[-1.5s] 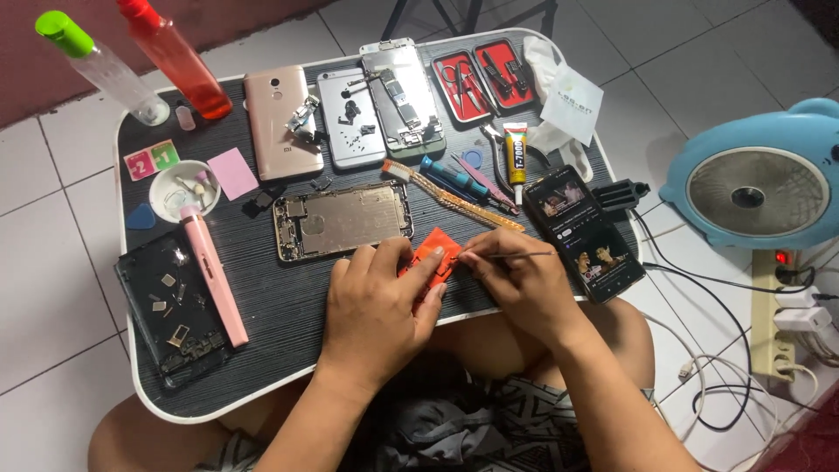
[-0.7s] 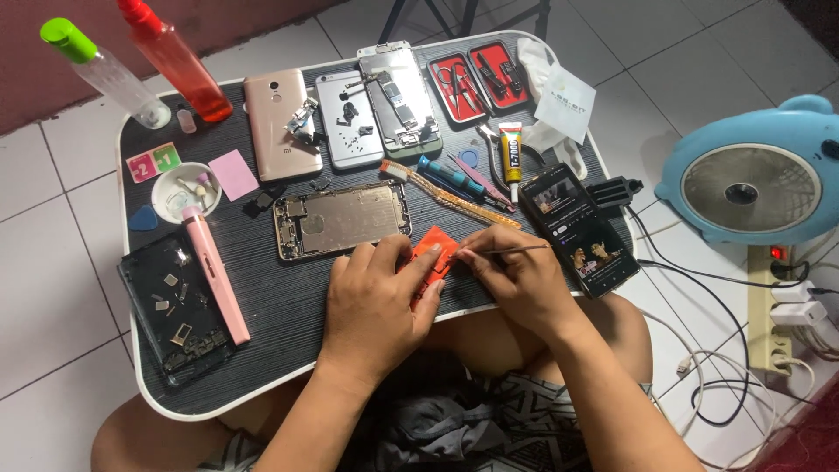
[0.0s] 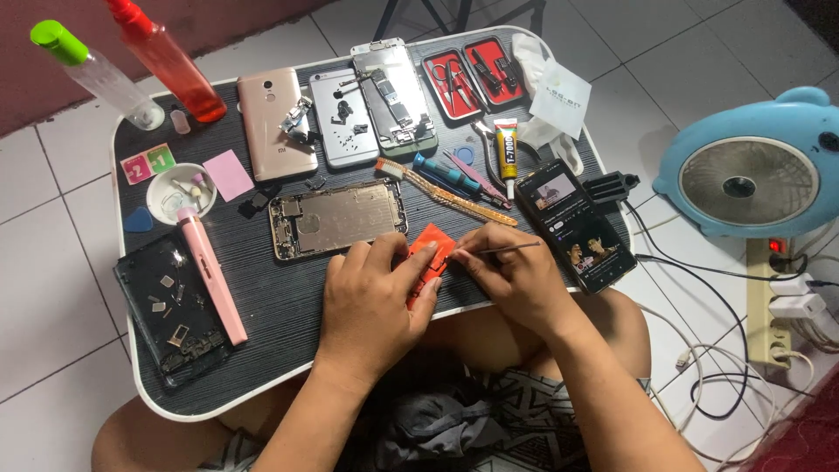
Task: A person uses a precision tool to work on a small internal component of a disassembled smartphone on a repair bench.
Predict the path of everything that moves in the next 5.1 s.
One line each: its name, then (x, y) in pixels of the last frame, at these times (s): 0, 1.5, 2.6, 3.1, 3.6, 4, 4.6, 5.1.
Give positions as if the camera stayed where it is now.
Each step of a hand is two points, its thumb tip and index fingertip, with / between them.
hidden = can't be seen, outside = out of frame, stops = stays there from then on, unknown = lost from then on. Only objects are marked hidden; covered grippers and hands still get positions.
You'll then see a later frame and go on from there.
thin metal precision tool: (494, 250) (493, 253) (494, 256) (493, 256) (493, 253) (494, 255) (498, 251) (522, 261)
right hand: (457, 253)/(461, 257) (457, 256)/(461, 260) (452, 263)/(458, 263) (454, 263)/(460, 265) (453, 256)/(455, 259) (454, 261)/(460, 264) (459, 256)/(466, 257) (483, 254)/(481, 254)

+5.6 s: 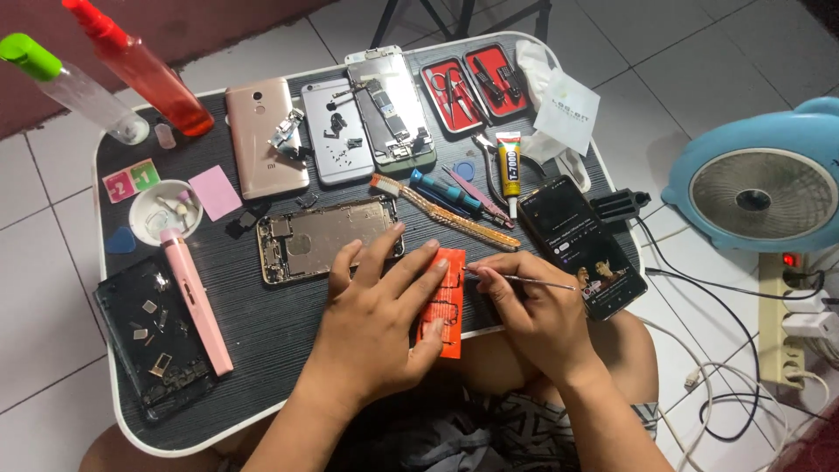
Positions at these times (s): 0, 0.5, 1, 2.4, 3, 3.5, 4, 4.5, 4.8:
thin metal precision tool: (519, 278) (503, 278) stops
left hand: (442, 321)/(446, 265) (456, 335)/(431, 268) stops
right hand: (487, 272)/(477, 271) (469, 279)/(463, 268) stops

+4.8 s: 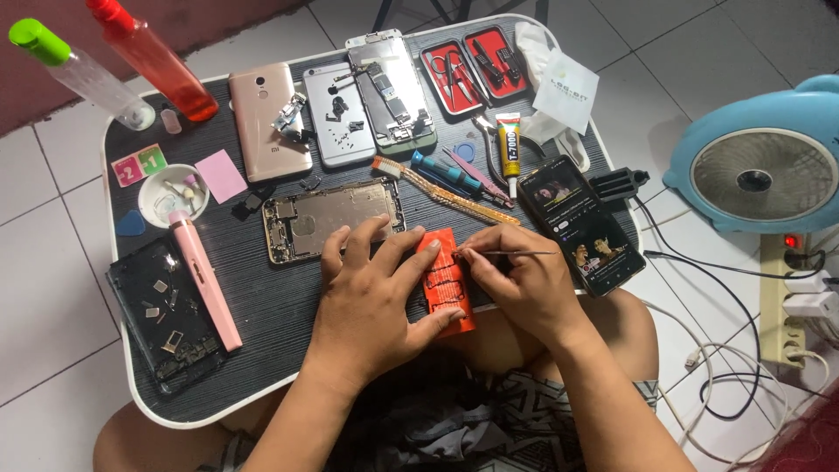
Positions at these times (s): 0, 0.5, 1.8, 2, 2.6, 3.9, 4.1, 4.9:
left hand: (458, 313)/(436, 246) (459, 312)/(436, 248) (457, 312)/(437, 252) (458, 312)/(439, 252) (459, 312)/(439, 252) (458, 311)/(440, 252) (458, 309)/(444, 257) (456, 267)/(444, 245)
right hand: (468, 255)/(468, 253) (467, 258)/(468, 257) (468, 247)/(471, 248) (467, 254)/(471, 255) (466, 254)/(470, 257) (465, 257)/(470, 256) (470, 249)/(469, 248) (482, 243)/(477, 258)

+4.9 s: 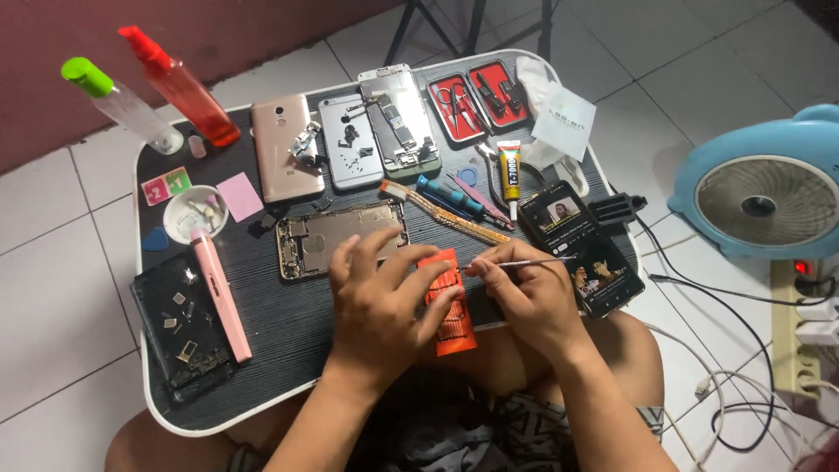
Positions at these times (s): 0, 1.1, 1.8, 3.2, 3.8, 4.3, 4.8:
left hand: (455, 286)/(444, 265) (426, 228)/(430, 222) (412, 216)/(401, 211) (404, 269)/(406, 247) (384, 255)/(394, 254) (399, 243)/(390, 240) (421, 233)/(424, 222)

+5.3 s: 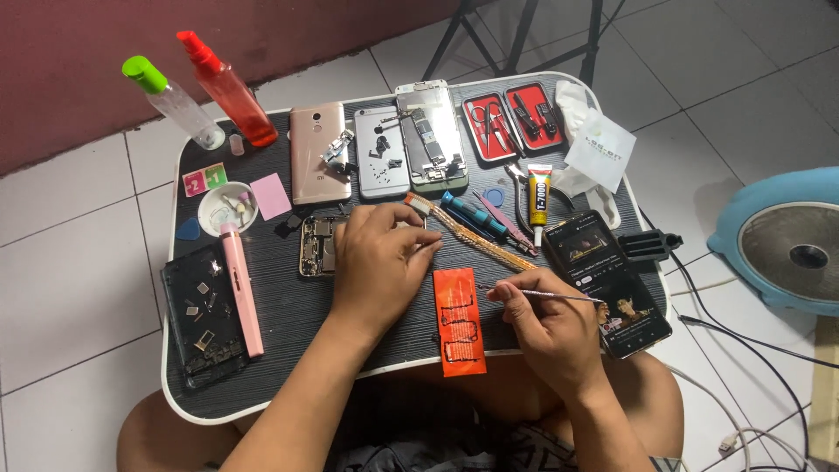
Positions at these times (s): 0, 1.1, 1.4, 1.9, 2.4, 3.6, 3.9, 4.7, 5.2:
orange packet with black glue lines: (459, 323) (462, 316) (462, 316) (462, 317) (463, 318) (470, 314) stops
thin metal precision tool: (543, 294) (523, 293) (523, 295) stops
left hand: (437, 243)/(435, 238) (465, 383)/(461, 309) (465, 384)/(460, 310) (466, 387)/(461, 313) (467, 386)/(463, 312) (467, 365)/(442, 288) (455, 376)/(445, 282) (447, 372)/(449, 290) (453, 373)/(450, 292)
right hand: (505, 286)/(497, 294) (489, 288)/(486, 287) (487, 290)/(484, 289) (485, 295)/(487, 296) (485, 297)/(489, 301) (486, 293)/(483, 288) (475, 296)/(481, 289) (478, 297)/(479, 293) (476, 295)/(477, 296)

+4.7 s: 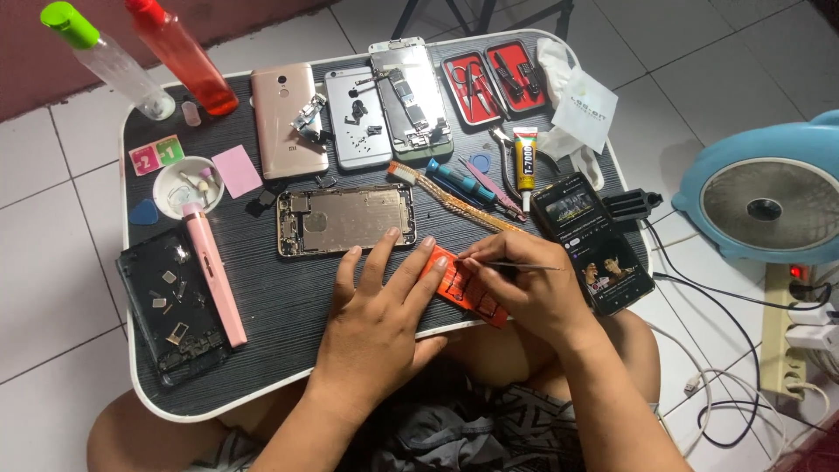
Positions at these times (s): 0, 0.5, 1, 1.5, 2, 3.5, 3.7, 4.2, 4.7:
left hand: (443, 346)/(442, 263) (449, 346)/(443, 265) (465, 310)/(444, 265) (459, 305)/(445, 265) stops

